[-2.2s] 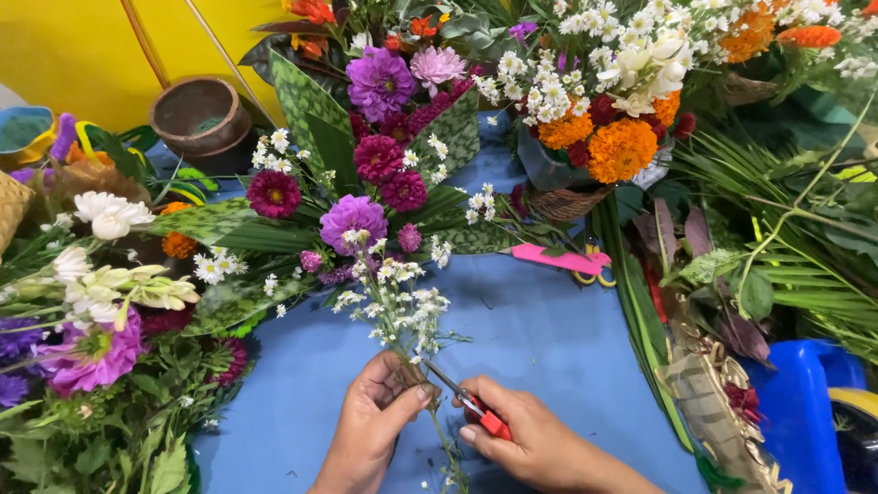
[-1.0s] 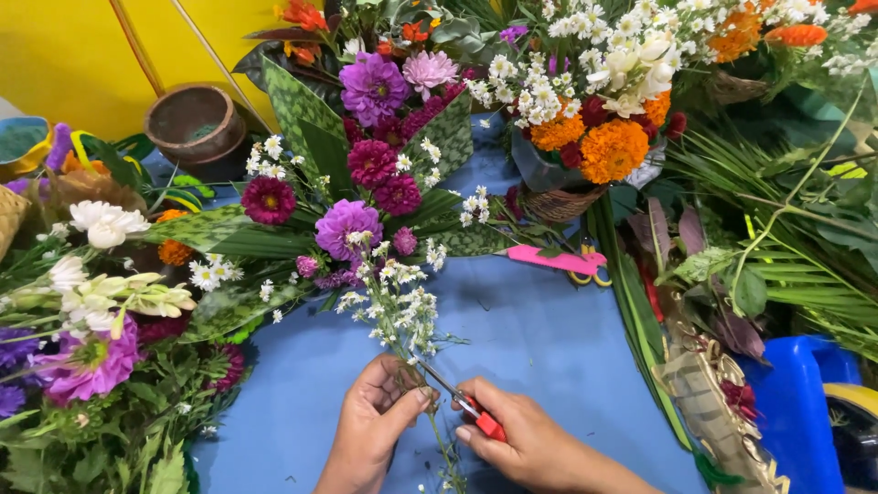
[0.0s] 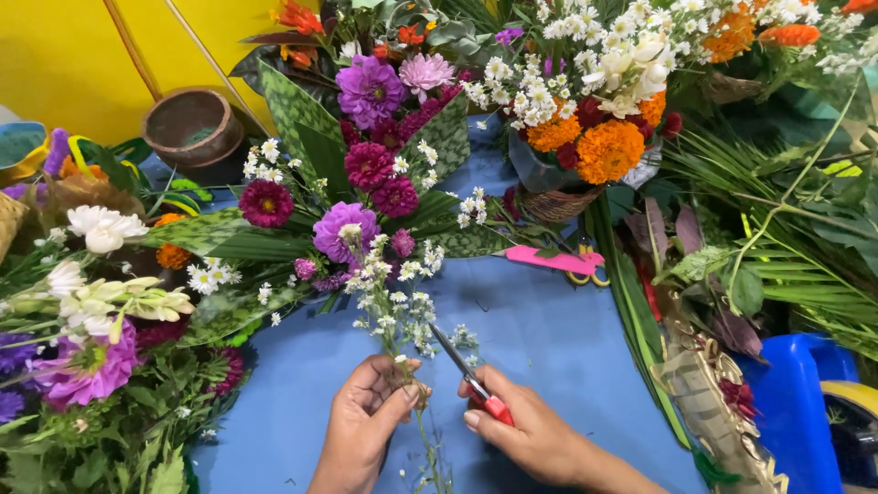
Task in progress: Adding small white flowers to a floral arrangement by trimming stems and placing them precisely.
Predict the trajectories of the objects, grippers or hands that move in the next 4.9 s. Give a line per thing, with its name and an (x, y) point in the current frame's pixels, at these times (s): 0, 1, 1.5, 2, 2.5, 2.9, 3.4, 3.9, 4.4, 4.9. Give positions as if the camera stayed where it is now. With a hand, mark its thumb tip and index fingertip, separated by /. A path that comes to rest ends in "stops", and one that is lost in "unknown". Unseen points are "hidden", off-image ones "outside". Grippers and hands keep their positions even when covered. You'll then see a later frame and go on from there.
stem of small white flowers: (392, 336) (400, 340) (400, 339) (411, 339) (412, 336) (410, 335) (409, 337) (397, 336) (392, 337) (405, 334)
red-handled scissors: (479, 390) (477, 401) (473, 404) (468, 406) (466, 407) (464, 409) (464, 411) (494, 380) (472, 406) (472, 408)
left hand: (413, 387)/(406, 366) (420, 398)/(408, 358) (423, 400)/(412, 380) (428, 400)/(422, 379) (425, 399)/(419, 377) (423, 401)/(419, 378) (422, 399)/(415, 378) (411, 397)/(401, 353) (412, 396)/(406, 364) (410, 392)/(393, 346)
right hand: (468, 418)/(464, 401) (465, 430)/(461, 412) (463, 434)/(461, 416) (459, 431)/(463, 427) (456, 433)/(463, 437) (455, 433)/(453, 438) (454, 435)/(461, 441) (482, 399)/(467, 390) (464, 435)/(455, 411) (462, 437)/(458, 407)

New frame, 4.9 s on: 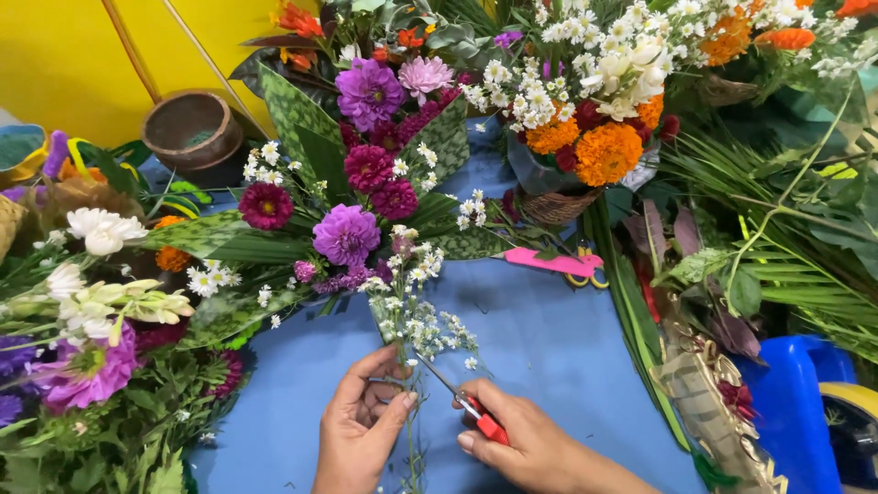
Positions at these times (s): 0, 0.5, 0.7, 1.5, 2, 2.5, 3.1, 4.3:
stem of small white flowers: (405, 336) (408, 336) (406, 336) (387, 336) (369, 324) (372, 323) (380, 329) (358, 341)
red-handled scissors: (472, 410) (472, 411) (470, 414) (457, 389) (443, 379) (459, 377) (446, 397) (441, 413)
left hand: (410, 394)/(393, 349) (411, 395)/(404, 370) (412, 393)/(407, 370) (396, 386)/(381, 359) (365, 377)/(357, 351) (361, 375)/(362, 353) (376, 380)/(358, 338) (386, 380)/(380, 392)
right hand: (462, 439)/(457, 410) (464, 441)/(455, 411) (463, 442)/(453, 413) (446, 414)/(444, 370) (426, 395)/(426, 348) (443, 393)/(443, 350) (430, 418)/(429, 372) (429, 440)/(425, 405)

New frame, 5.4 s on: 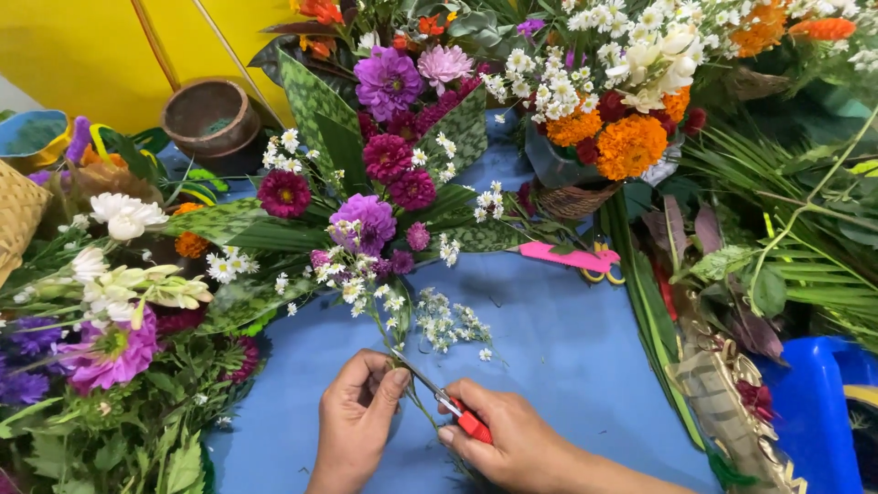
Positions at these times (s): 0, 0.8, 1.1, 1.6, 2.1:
stem of small white flowers: (380, 324) (363, 328) (305, 322) (361, 333) (141, 465)
red-handled scissors: (453, 408) (463, 391) (513, 314) (518, 309) (520, 303)
left hand: (402, 370)/(395, 388) (384, 367)/(390, 380) (335, 378)/(346, 386) (373, 395)/(375, 407) (97, 436)/(131, 448)
right hand: (445, 432)/(447, 415) (451, 409)/(454, 388) (503, 339)/(520, 305) (500, 330)/(532, 276) (500, 331)/(526, 278)

